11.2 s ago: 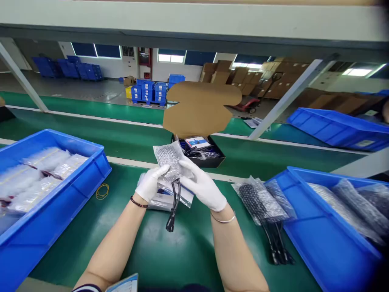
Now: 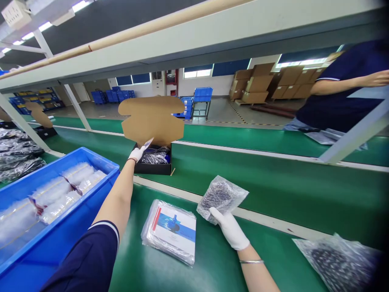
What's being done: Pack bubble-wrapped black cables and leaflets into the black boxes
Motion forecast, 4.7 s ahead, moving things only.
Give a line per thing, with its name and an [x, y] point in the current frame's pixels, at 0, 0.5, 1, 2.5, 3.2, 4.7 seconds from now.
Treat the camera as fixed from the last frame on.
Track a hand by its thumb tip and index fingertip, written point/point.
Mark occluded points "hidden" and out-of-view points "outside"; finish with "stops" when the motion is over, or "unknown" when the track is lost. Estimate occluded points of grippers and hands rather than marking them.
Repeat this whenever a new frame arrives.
blue and white leaflet in plastic sleeve: [146, 145] [157, 150] hidden hidden hidden hidden
bubble-wrapped black cable: [222, 199] [221, 198] hidden [195, 152] [194, 161] hidden
left hand: [145, 146]/[142, 148] [150, 145]/[149, 148] [170, 179]/[164, 158] [184, 190]/[179, 178] [204, 189]/[202, 178] outside

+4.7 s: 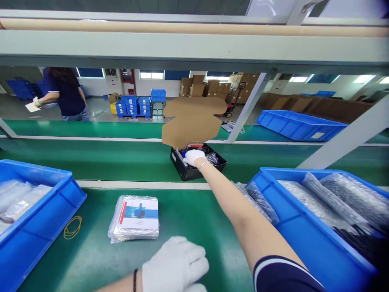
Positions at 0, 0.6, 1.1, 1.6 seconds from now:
blue and white leaflet in plastic sleeve: hidden hidden [216, 143] [216, 151]
right hand: [187, 155]/[186, 152] [199, 140]/[200, 140] [223, 135]/[225, 136] [219, 153]/[217, 154]

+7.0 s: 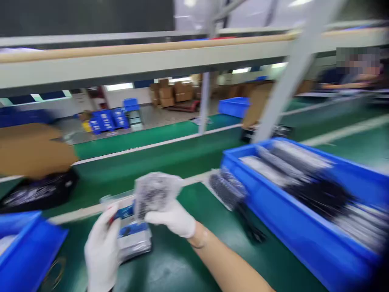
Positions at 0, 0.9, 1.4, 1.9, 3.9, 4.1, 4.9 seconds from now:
blue and white leaflet in plastic sleeve: [123, 211] outside [52, 208] [55, 178] stops
bubble-wrapped black cable: hidden [143, 186] [145, 187] [141, 183] [65, 180] [69, 181] [102, 187]
left hand: [119, 215]/[115, 205] [78, 206]/[86, 205] [79, 208]/[80, 204] [61, 170]/[54, 172] unknown
right hand: [143, 220]/[139, 192] [157, 183]/[152, 178] [154, 198]/[153, 194] [151, 191]/[154, 185] [94, 178]/[98, 175] [96, 182]/[100, 179] [135, 220]/[141, 210]

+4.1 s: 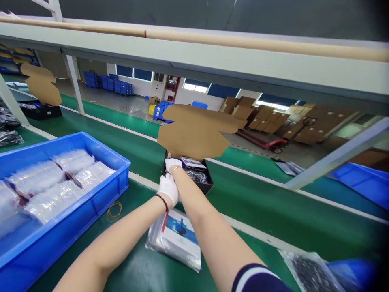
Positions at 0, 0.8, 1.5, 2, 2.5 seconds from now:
bubble-wrapped black cable: [168, 157] [274, 216] stops
blue and white leaflet in plastic sleeve: [179, 232] [177, 227] [198, 230] [193, 203] [212, 242]
bubble-wrapped black cable: hidden outside outside outside [233, 221]
left hand: [180, 188]/[179, 181] [166, 206]/[163, 193] [200, 236]/[201, 225] [195, 209]/[193, 197] [225, 238]/[223, 233]
right hand: [161, 164]/[164, 162] [191, 231]/[196, 224] [224, 233]/[220, 239] outside [258, 230]/[260, 237]

